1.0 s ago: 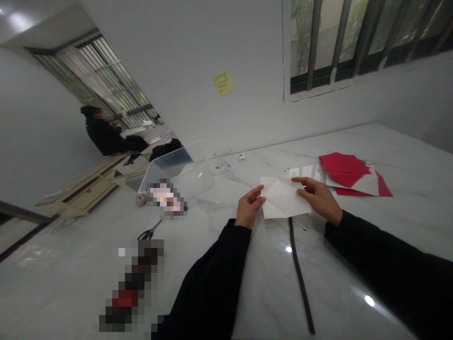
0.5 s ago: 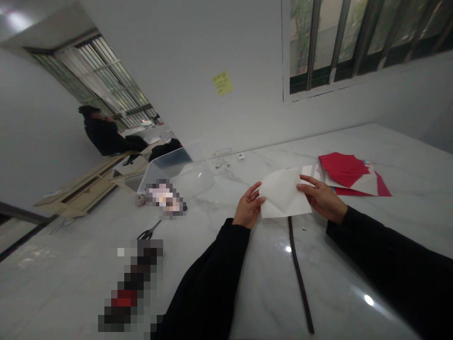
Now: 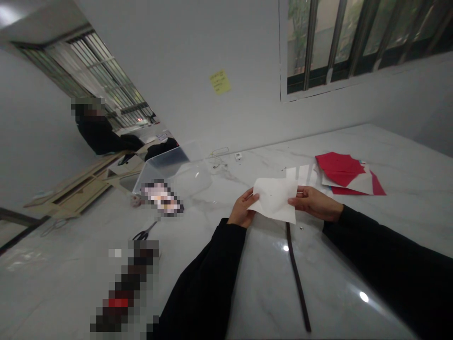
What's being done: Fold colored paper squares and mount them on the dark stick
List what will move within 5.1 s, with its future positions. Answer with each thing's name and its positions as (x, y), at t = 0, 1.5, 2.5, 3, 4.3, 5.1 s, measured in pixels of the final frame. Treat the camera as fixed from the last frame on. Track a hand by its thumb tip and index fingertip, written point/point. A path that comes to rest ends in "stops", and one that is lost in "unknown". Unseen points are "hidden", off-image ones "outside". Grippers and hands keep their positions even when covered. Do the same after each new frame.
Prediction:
white paper square: (275, 198) (235, 196) stops
folded red paper square: (340, 168) (340, 168) (340, 168) (340, 168) (337, 170) (299, 169)
left hand: (261, 195)/(260, 187) (262, 201)/(262, 204) (269, 204)/(258, 215) (269, 204)/(259, 216) (272, 208)/(264, 219) (268, 200)/(265, 201)
right hand: (290, 202)/(283, 191) (294, 194)/(289, 191) (288, 175)/(283, 166) (285, 172)/(281, 165) (327, 173)/(333, 166) (316, 169)/(318, 159)

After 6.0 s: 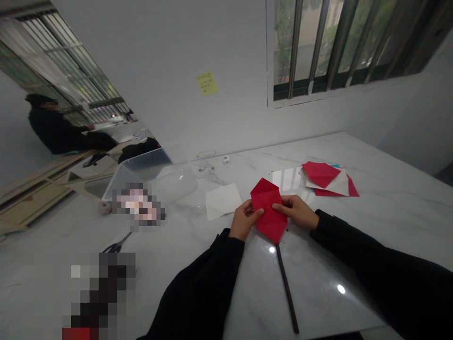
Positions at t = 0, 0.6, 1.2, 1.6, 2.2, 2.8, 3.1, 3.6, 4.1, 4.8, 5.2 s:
folded red paper square: (269, 209) (268, 213) (270, 219) (279, 201) (276, 202) (269, 206) (267, 204) (265, 209) stops
left hand: (264, 210)/(262, 200) (267, 212)/(265, 206) (272, 217)/(267, 205) (260, 209)/(254, 191) (271, 215)/(266, 213) (266, 211)/(255, 195) (264, 209)/(253, 194) (267, 210)/(254, 194) (265, 209)/(261, 200) stops
right hand: (274, 207)/(269, 206) (271, 210)/(267, 209) (270, 214)/(271, 217) (278, 195)/(278, 200) (273, 203)/(279, 211) (272, 205)/(280, 213) (278, 198)/(274, 207) (273, 205)/(272, 209) (272, 208)/(267, 208) stops

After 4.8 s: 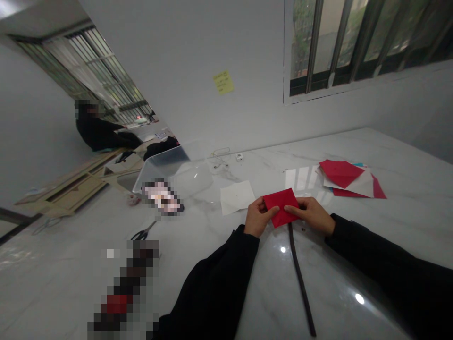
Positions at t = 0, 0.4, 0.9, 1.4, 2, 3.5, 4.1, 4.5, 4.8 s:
folded red paper square: (282, 207) (282, 205) (282, 204) (280, 206) (272, 202) (274, 204) (276, 205) (281, 207) (283, 208)
small metal pin: (303, 229) (303, 229) (303, 229) (303, 229) (302, 226) (297, 199) (295, 196) (290, 204) (287, 209)
left hand: (281, 207)/(276, 200) (281, 206)/(276, 198) (281, 206)/(277, 196) (282, 208)/(277, 200) (272, 203)/(268, 198) (274, 206)/(270, 200) (276, 206)/(273, 202) (280, 207)/(278, 201) (283, 210)/(281, 203)
right hand: (286, 207)/(281, 208) (286, 206)/(281, 205) (286, 205)/(280, 203) (284, 208)/(280, 206) (303, 229)/(302, 228) (297, 202)/(297, 204) (297, 196)/(296, 194) (291, 205)/(290, 204) (288, 209)/(287, 210)

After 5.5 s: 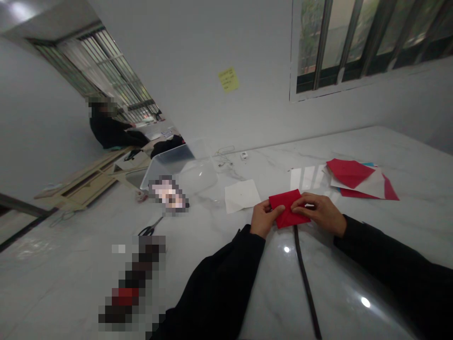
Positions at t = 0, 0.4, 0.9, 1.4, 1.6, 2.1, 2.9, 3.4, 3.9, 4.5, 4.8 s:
folded red paper square: (289, 208) (289, 208) (289, 209) (287, 209) (284, 206) (285, 205) (286, 207) (288, 208) (291, 209) (317, 179) (314, 182)
long dark stick: (302, 268) (302, 268) (302, 268) (302, 268) (302, 268) (302, 268) (302, 268) (302, 268) (302, 268) (302, 268) (271, 250)
left hand: (286, 207)/(283, 201) (287, 208)/(285, 201) (288, 208)/(286, 202) (288, 209)/(285, 204) (286, 207)/(282, 202) (286, 205)/(283, 202) (288, 206)/(286, 203) (290, 209)/(288, 203) (292, 208)/(290, 206) (302, 214)/(294, 199) (289, 212)/(289, 196)
right hand: (293, 209)/(292, 210) (292, 210)/(291, 210) (292, 209)/(291, 210) (293, 209)/(292, 210) (294, 208)/(293, 208) (292, 209)/(290, 210) (291, 208)/(290, 209) (291, 208)/(294, 201) (292, 210)/(288, 203) (318, 180)/(313, 180) (314, 184)/(310, 185)

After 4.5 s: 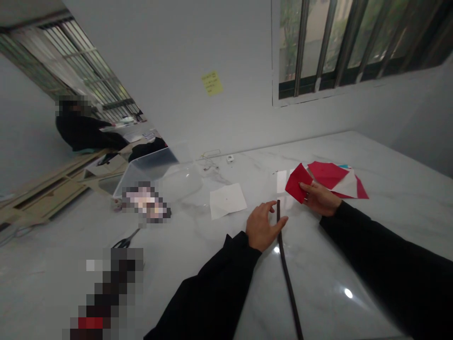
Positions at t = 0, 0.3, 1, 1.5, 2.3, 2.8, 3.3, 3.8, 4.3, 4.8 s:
folded red paper square: (299, 183) (296, 186) (290, 205) (286, 216) (289, 212) (289, 213) (290, 216) (288, 216) stops
long dark stick: (285, 267) (257, 257) (256, 269) (246, 266) (246, 269) stops
left hand: (285, 218)/(278, 203) (274, 217)/(274, 200) (271, 211)/(270, 201) (272, 217)/(275, 206) (277, 224)/(279, 213) stops
right hand: (299, 184)/(295, 184) (296, 188)/(293, 188) (291, 206)/(287, 205) (287, 213)/(284, 215) (287, 215)/(285, 214) (287, 215)/(286, 214) (289, 212)/(285, 214) (289, 211)/(286, 213) (288, 213)/(285, 214) (287, 217)/(281, 211)

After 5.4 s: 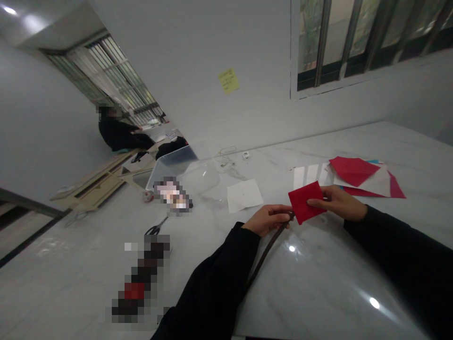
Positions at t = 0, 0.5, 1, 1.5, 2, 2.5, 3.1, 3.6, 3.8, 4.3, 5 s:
folded red paper square: (307, 202) (292, 183) (287, 179) (290, 182) (288, 181) (295, 187) (295, 188) (294, 186) (295, 188) (297, 189) (292, 183)
long dark stick: (263, 258) (273, 240) (274, 236) (276, 239) (276, 239) (274, 243) (273, 243) (273, 242) (273, 242) (272, 244) (272, 239)
left hand: (292, 219)/(296, 212) (285, 207)/(284, 198) (282, 203)/(280, 195) (284, 206)/(283, 197) (283, 206)/(282, 197) (287, 211)/(286, 201) (286, 211)/(286, 201) (285, 210)/(285, 200) (286, 211)/(286, 202) (287, 213)/(288, 203) (284, 207)/(284, 198)
right hand: (308, 203)/(304, 203) (315, 180)/(315, 170) (307, 196)/(312, 206) (305, 194)/(304, 186) (310, 188)/(305, 193) (309, 192)/(307, 177) (306, 197)/(305, 197) (306, 198)/(309, 201) (307, 194)/(307, 179) (306, 197)/(304, 183) (308, 193)/(309, 196)

